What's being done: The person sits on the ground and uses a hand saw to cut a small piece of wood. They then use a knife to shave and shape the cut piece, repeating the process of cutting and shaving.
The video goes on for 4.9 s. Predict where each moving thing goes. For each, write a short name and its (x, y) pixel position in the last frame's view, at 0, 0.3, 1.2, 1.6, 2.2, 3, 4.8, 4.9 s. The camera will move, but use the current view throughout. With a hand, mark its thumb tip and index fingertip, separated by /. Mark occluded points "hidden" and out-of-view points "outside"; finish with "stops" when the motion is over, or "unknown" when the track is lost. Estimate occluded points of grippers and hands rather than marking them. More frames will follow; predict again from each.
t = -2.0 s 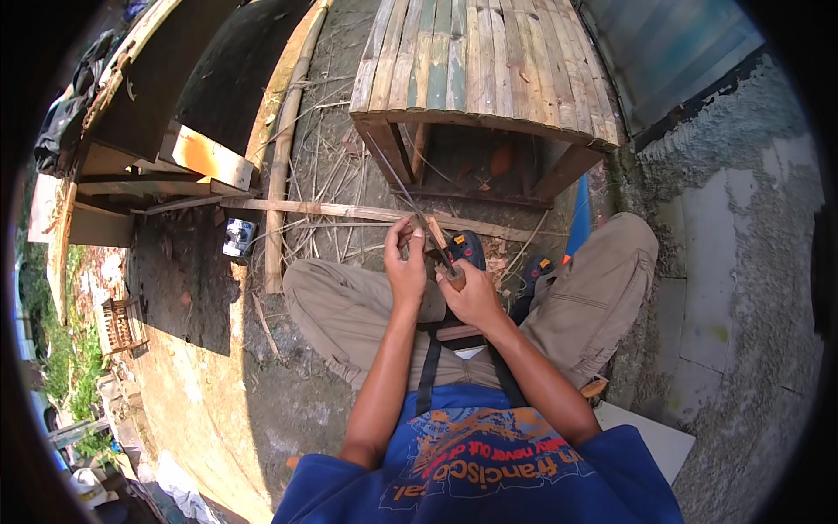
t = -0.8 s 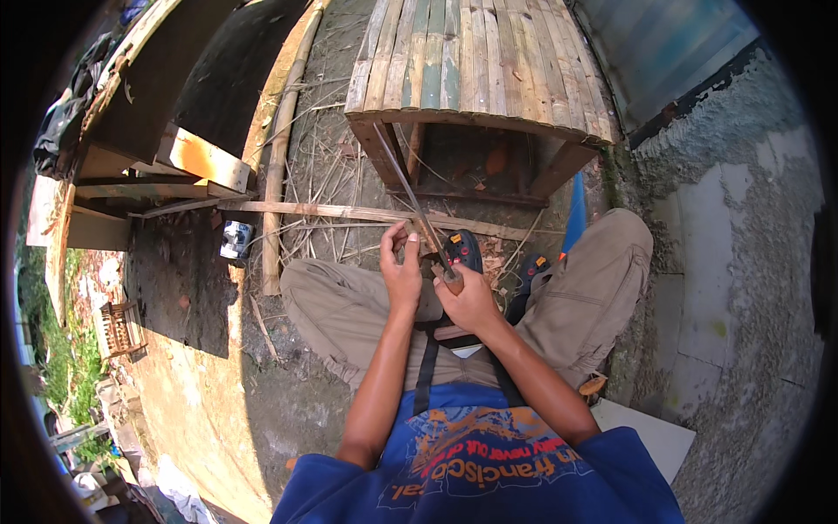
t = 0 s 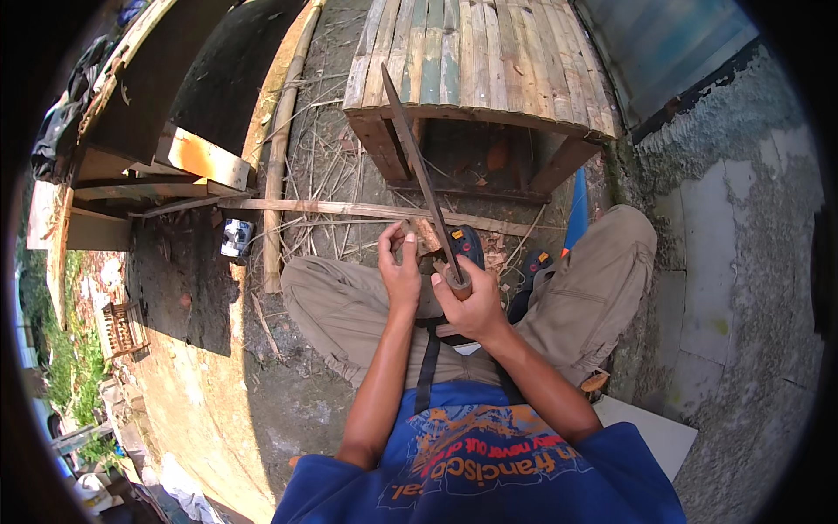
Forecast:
machete with wooden handle: (423, 179) (413, 202) (409, 224) (410, 220) (410, 222) (427, 180) (411, 226) (419, 236)
right hand: (433, 280)/(445, 278) (434, 281)/(446, 279) (436, 289)/(448, 289) (437, 281)/(447, 284) (436, 289)/(447, 281) (441, 276)/(450, 284) (444, 292)/(454, 293) (444, 293)/(453, 294)

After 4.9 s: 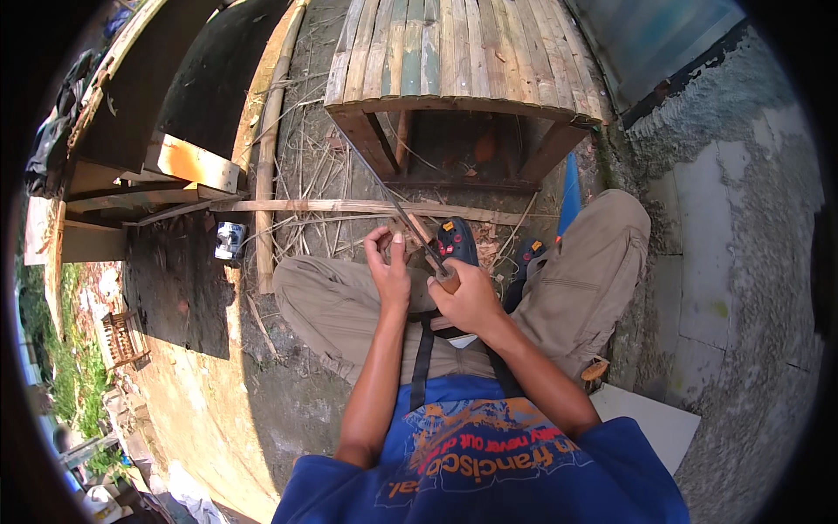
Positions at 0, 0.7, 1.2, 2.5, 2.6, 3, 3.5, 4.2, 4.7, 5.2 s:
machete with wooden handle: (407, 223) (398, 216) (401, 222) (394, 212) (394, 222) (397, 236) (414, 193) (404, 198) (424, 184) (582, 223)
short brown wooden plank: (411, 237) (403, 232) (403, 231) (393, 234) (397, 232) (392, 236) (378, 226) (360, 241) (368, 243) (407, 237)
left hand: (396, 234)/(387, 228) (385, 229)/(378, 224) (385, 229)/(377, 223) (374, 236)/(368, 230) (374, 236)/(370, 231) (366, 238)/(365, 233) (334, 225)/(351, 216) (285, 238)/(306, 228) (263, 253)/(299, 244) (277, 240)/(282, 246)
right hand: (434, 280)/(444, 281) (428, 279)/(437, 277) (432, 280)/(442, 273) (423, 281)/(431, 273) (425, 284)/(432, 277) (428, 286)/(440, 285) (426, 272)/(438, 278) (421, 268)/(434, 278) (436, 258)/(451, 263) (560, 218)/(544, 214)

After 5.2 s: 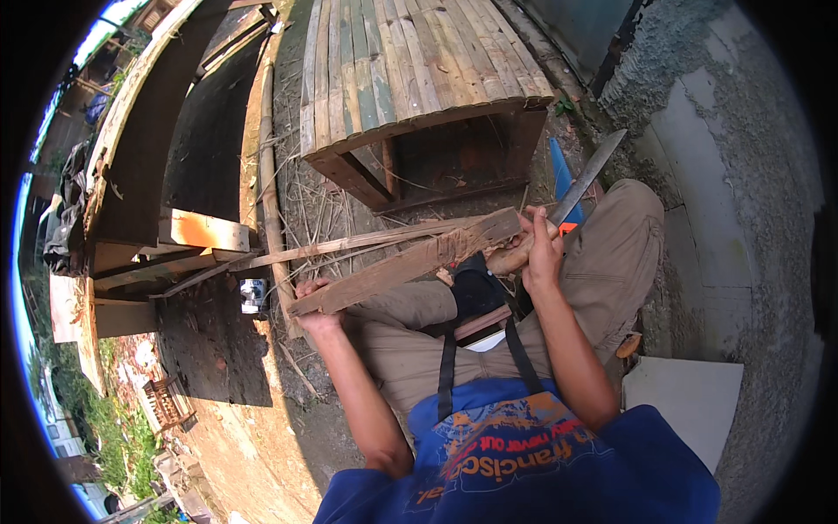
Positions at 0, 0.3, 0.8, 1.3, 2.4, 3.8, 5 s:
machete with wooden handle: (566, 206) (552, 199) (573, 188) (560, 196) (556, 210) hidden (574, 200)
short brown wooden plank: (409, 263) (416, 249) (418, 212) (407, 69) (391, 56) (392, 58) (421, 85)
hand saw with orange handle: (566, 194) (566, 194) (566, 194) (566, 194) (566, 194) (569, 203) (613, 176)
left hand: (292, 291)/(297, 295) (296, 285)/(312, 261) (310, 238)/(329, 224) (341, 100)/(341, 122) (464, 242)/(465, 251) (430, 49)/(399, 27) (471, 82)/(436, 57)
right hand: (542, 207)/(528, 208) (534, 210)/(513, 209) (546, 203)/(524, 204) (535, 211)/(519, 214) (540, 236)/(545, 241) (558, 258)/(563, 240) (603, 234)/(592, 247)

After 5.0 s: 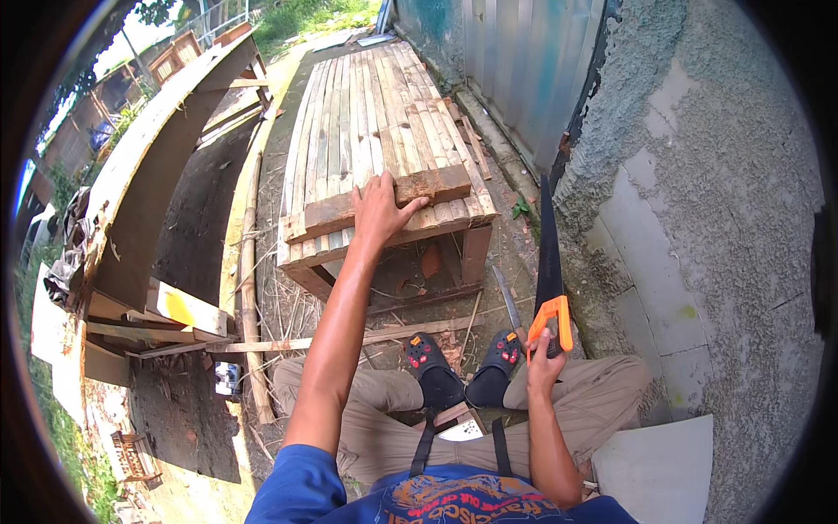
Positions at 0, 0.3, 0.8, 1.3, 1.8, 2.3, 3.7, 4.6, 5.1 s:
short brown wooden plank: (382, 202) (386, 207) (383, 211) stops
hand saw with orange handle: (550, 278) (556, 305) (464, 274) (452, 269) (440, 186) (463, 258) (451, 197) (465, 267) (438, 178)
left hand: (423, 201)/(394, 177) (444, 207)/(414, 177) (437, 190)/(405, 178) (440, 192)/(408, 189) (440, 189)/(406, 186) (436, 188)/(404, 186) (419, 183)/(403, 190) stops
right hand: (547, 330)/(538, 342) (546, 370)/(547, 374) (498, 367)/(493, 365) (501, 394)/(499, 390) (474, 227)/(468, 237) (516, 382)/(511, 361) (472, 276)/(480, 286) (502, 383)/(510, 377) (470, 212)/(474, 238)

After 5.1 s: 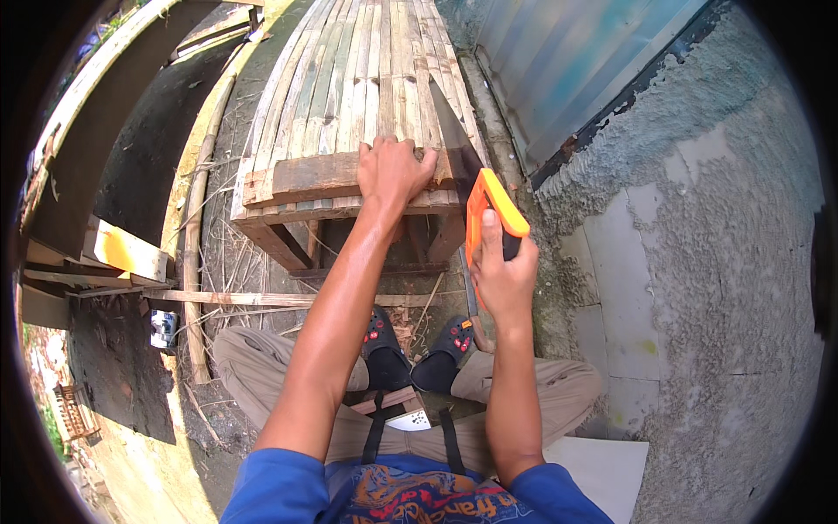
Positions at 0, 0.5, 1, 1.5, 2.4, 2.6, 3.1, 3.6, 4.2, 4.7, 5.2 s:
hand saw with orange handle: (469, 168) (467, 164) (487, 289) (465, 163) (482, 253) (496, 271) (472, 193) (458, 124) (494, 279) (477, 212) (464, 134)
right hand: (486, 213)/(479, 240) (484, 206)/(476, 230) (503, 397)/(500, 413) (478, 208)/(471, 234) (492, 340)/(486, 351) (527, 364)/(513, 379) (492, 249)/(477, 272) (474, 150)/(463, 161) (579, 392)/(516, 376) (552, 291)/(494, 292) (515, 181)/(471, 207)

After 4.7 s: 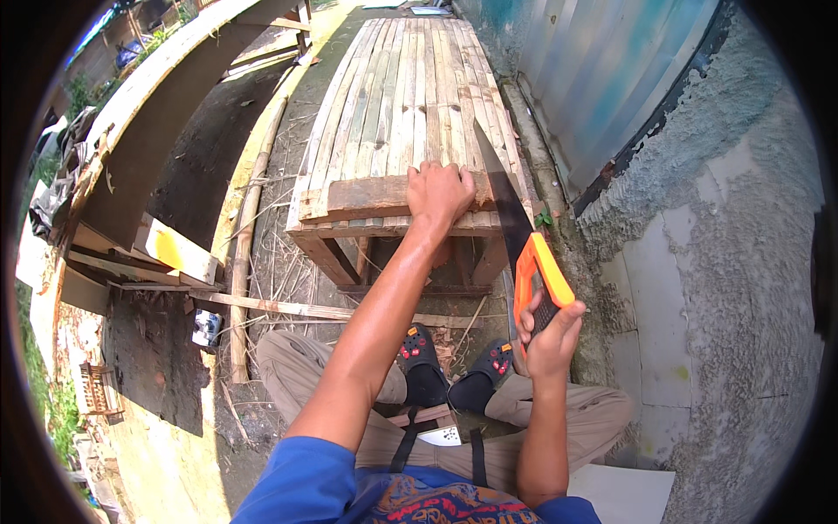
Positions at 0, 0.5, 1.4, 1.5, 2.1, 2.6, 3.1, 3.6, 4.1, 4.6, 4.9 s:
hand saw with orange handle: (516, 229) (505, 157) (514, 202) (520, 292) (513, 197) (510, 184) (531, 295) (511, 191) (511, 177) (537, 309) (502, 157)
right hand: (583, 304)/(531, 307) (551, 201)/(512, 226) (559, 266)/(517, 278) (569, 389)/(521, 388) (572, 255)/(523, 264) (572, 247)/(524, 254) (606, 416)/(541, 395) (577, 244)/(529, 260) (575, 220)/(527, 249) (614, 420)/(551, 418) (545, 191)/(511, 222)

